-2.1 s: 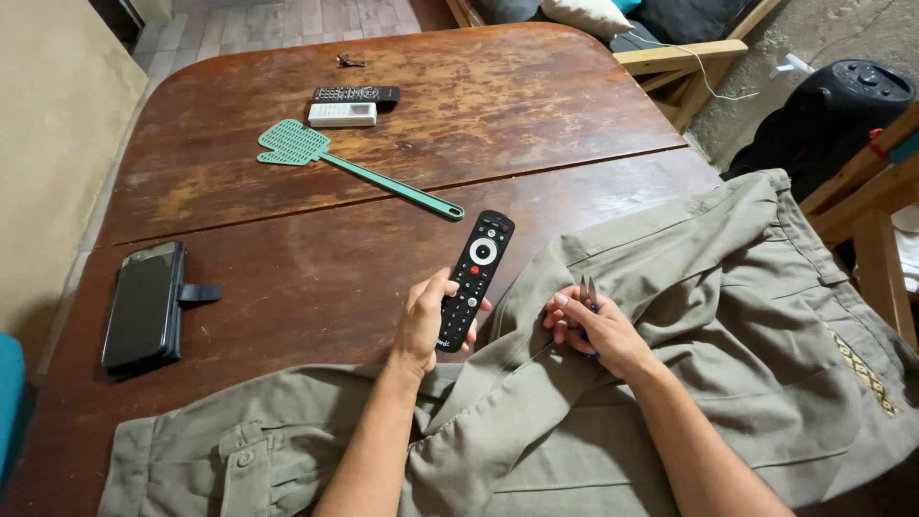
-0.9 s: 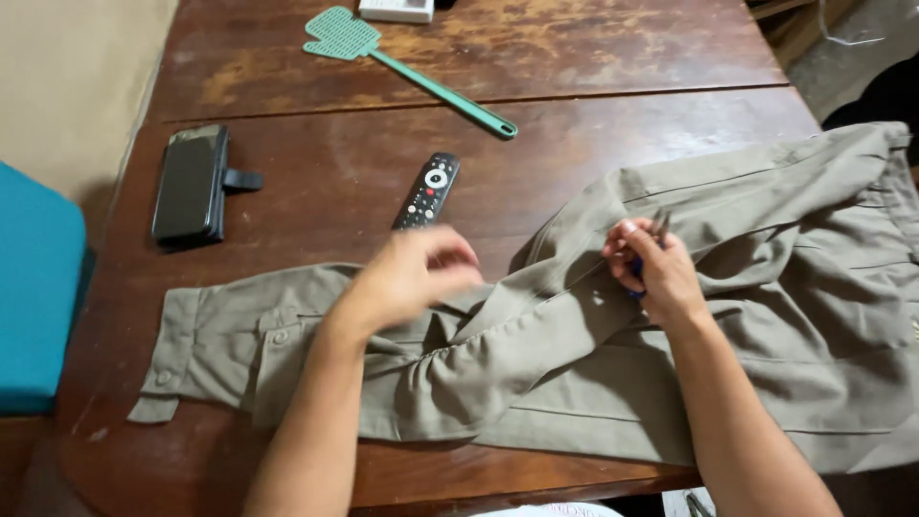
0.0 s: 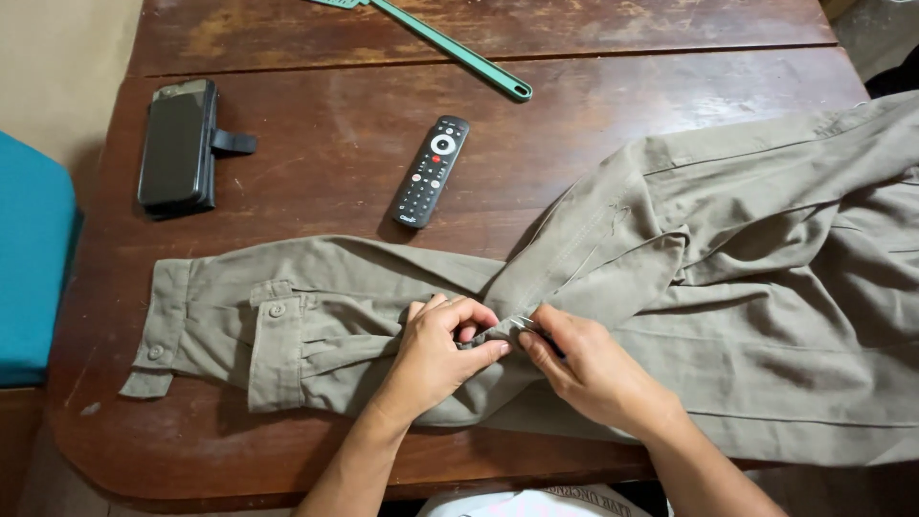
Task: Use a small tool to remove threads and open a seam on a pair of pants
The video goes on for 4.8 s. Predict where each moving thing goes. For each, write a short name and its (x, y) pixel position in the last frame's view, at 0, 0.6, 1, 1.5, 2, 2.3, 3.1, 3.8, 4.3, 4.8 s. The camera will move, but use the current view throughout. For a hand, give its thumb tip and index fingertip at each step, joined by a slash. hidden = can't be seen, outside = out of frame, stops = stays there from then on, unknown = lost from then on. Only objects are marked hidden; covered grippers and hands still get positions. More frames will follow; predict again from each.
blue-handled thread snips: (536, 333) (512, 334) (513, 334) (514, 335) (512, 335) (513, 335) (507, 332) (507, 330) (571, 316) (607, 275)
khaki pants: (617, 292) (616, 290) (617, 290) (618, 291) (619, 291) (620, 291) (619, 291) (620, 293) (619, 283) (622, 311)
left hand: (508, 350)/(497, 330) (502, 340)/(501, 330) (500, 340)/(498, 333) (498, 341)/(493, 339) (496, 342)/(491, 338) (495, 341)/(492, 338) (495, 340)/(494, 335) (495, 340)/(497, 333) (512, 345)/(498, 331) (574, 313)/(563, 288)
right hand: (523, 340)/(546, 352) (513, 347)/(534, 353) (514, 347)/(536, 354) (514, 345)/(535, 355) (511, 346)/(534, 355) (512, 345)/(532, 353) (511, 343)/(530, 349) (513, 343)/(527, 348) (550, 331)/(565, 321) (594, 282)/(594, 272)

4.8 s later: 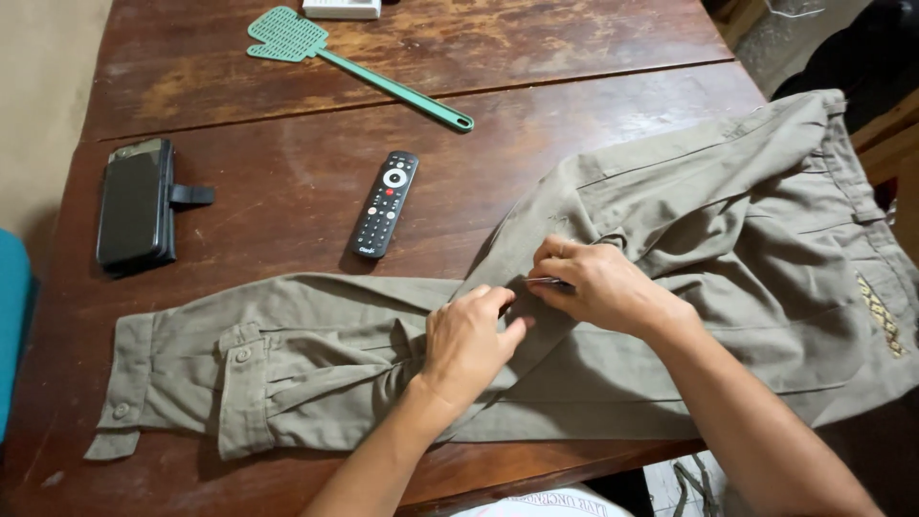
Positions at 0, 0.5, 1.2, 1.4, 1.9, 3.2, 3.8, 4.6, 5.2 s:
blue-handled thread snips: (550, 284) (563, 292) (577, 301) (569, 306) (557, 292) (729, 297) (551, 300) (618, 292) (652, 313)
khaki pants: (572, 316) (575, 322) (575, 322) (573, 319) (571, 298) (564, 303) (549, 314) (555, 313) (564, 310)
left hand: (525, 323)/(514, 300) (525, 315)/(523, 308) (522, 313)/(522, 305) (521, 311)/(522, 306) (521, 311)/(519, 312) (490, 376)/(466, 338) (350, 393)/(356, 375) (383, 384)/(386, 388) (492, 391)/(457, 366)
right hand: (540, 292)/(538, 283) (555, 296)/(536, 281) (557, 314)/(559, 286) (544, 324)/(546, 302) (539, 295)/(535, 302) (694, 286)/(694, 278) (522, 313)/(515, 308) (579, 294)/(578, 293) (606, 316)/(605, 315)

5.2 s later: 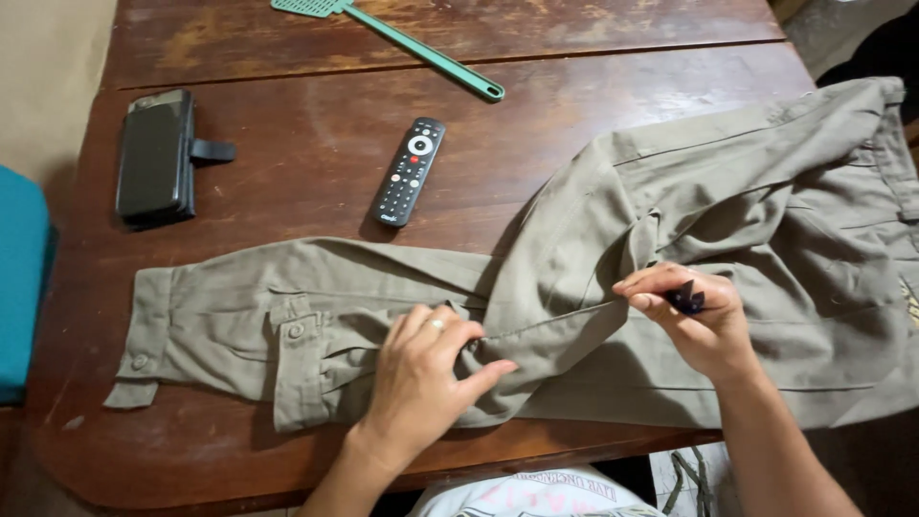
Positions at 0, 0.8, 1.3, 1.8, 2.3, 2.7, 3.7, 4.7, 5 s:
blue-handled thread snips: (685, 299) (757, 410) (552, 358) (541, 453) (539, 383) (564, 382) (588, 314) (524, 370) (526, 375)
left hand: (511, 367)/(478, 340) (514, 342)/(502, 338) (476, 359)/(458, 361) (492, 361)/(499, 351) (513, 356)/(493, 365) (520, 365)/(495, 352) (490, 374)/(504, 352) (447, 381)/(409, 394) (429, 382)/(387, 400)
right hand: (635, 300)/(633, 299) (697, 411)/(688, 410) (545, 359)/(538, 355) (529, 452)/(511, 441) (510, 386)/(502, 403) (539, 376)/(526, 376) (562, 310)/(557, 315) (506, 362)/(523, 356) (502, 367)/(523, 361)

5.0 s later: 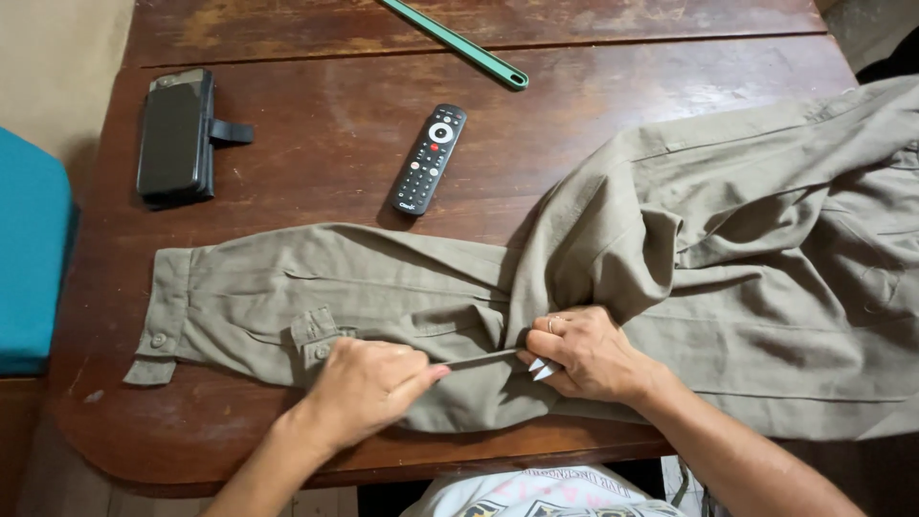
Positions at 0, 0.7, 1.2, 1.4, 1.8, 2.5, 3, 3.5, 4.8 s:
blue-handled thread snips: (544, 369) (600, 303) (611, 293) (612, 296) (611, 298) (715, 293) (528, 334) (517, 337) (515, 336)
left hand: (446, 372)/(403, 388) (543, 372)/(511, 342) (547, 338)/(535, 347) (545, 343)/(539, 340) (533, 349)/(531, 349) (514, 348)/(510, 332) (510, 346)/(507, 330) (503, 347)/(506, 329) (502, 348)/(505, 332)
right hand: (520, 360)/(542, 355) (570, 295)/(559, 299) (582, 286)/(578, 288) (582, 287)/(579, 290) (581, 291)/(577, 293) (677, 273)/(669, 260) (529, 346)/(550, 361) (520, 349)/(543, 361) (518, 346)/(540, 358)

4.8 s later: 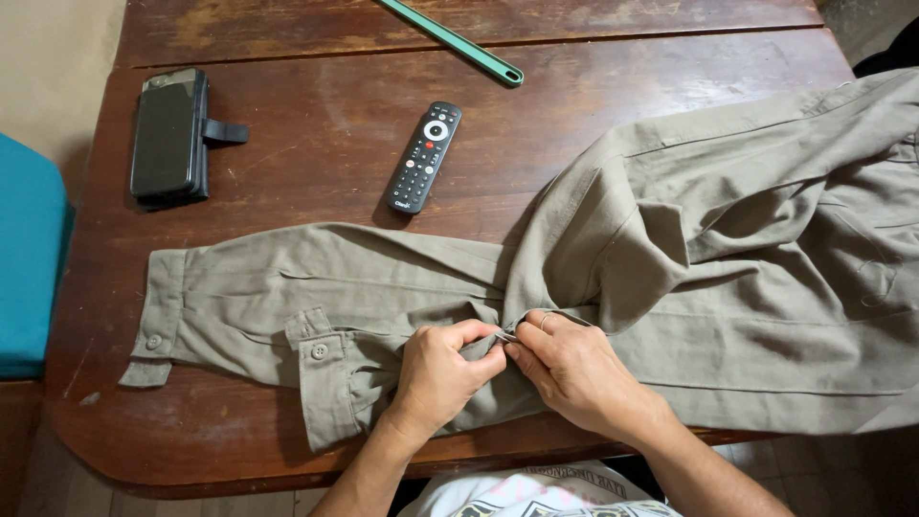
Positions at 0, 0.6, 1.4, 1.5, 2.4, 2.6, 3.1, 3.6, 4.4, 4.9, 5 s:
blue-handled thread snips: (508, 337) (508, 333) (518, 341) (525, 344) (555, 355) (549, 355) (530, 374) (528, 383) (587, 320) (626, 335) (629, 337)
left hand: (496, 350)/(499, 333) (497, 350)/(496, 332) (499, 358)/(492, 351) stops
right hand: (511, 348)/(533, 360) (511, 343)/(534, 356) (500, 344)/(536, 350) (504, 339)/(537, 351) (509, 361)/(507, 351) (509, 358)/(506, 348) (519, 378)/(516, 359) (514, 380)/(512, 367) (572, 324)/(555, 301) (596, 337)/(586, 346) (603, 345)/(590, 360)

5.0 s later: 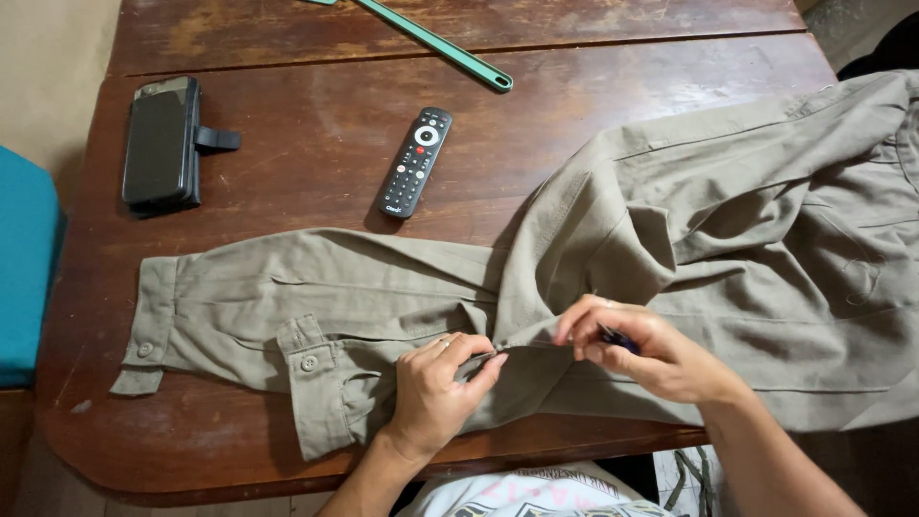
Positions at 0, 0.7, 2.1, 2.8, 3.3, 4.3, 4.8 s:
blue-handled thread snips: (616, 337) (539, 370) (576, 320) (597, 308) (611, 359) (574, 368) (579, 364)
left hand: (499, 351)/(487, 355) (518, 363)/(517, 352) (495, 362)/(436, 374) (472, 348)/(445, 350) (493, 351)/(493, 349) (502, 362)/(500, 346) (486, 347)/(484, 366)
right hand: (591, 346)/(579, 360) (523, 384)/(554, 374) (574, 311)/(569, 303) (582, 308)/(570, 294) (576, 336)/(576, 325) (538, 351)/(547, 345) (548, 346)/(557, 350)

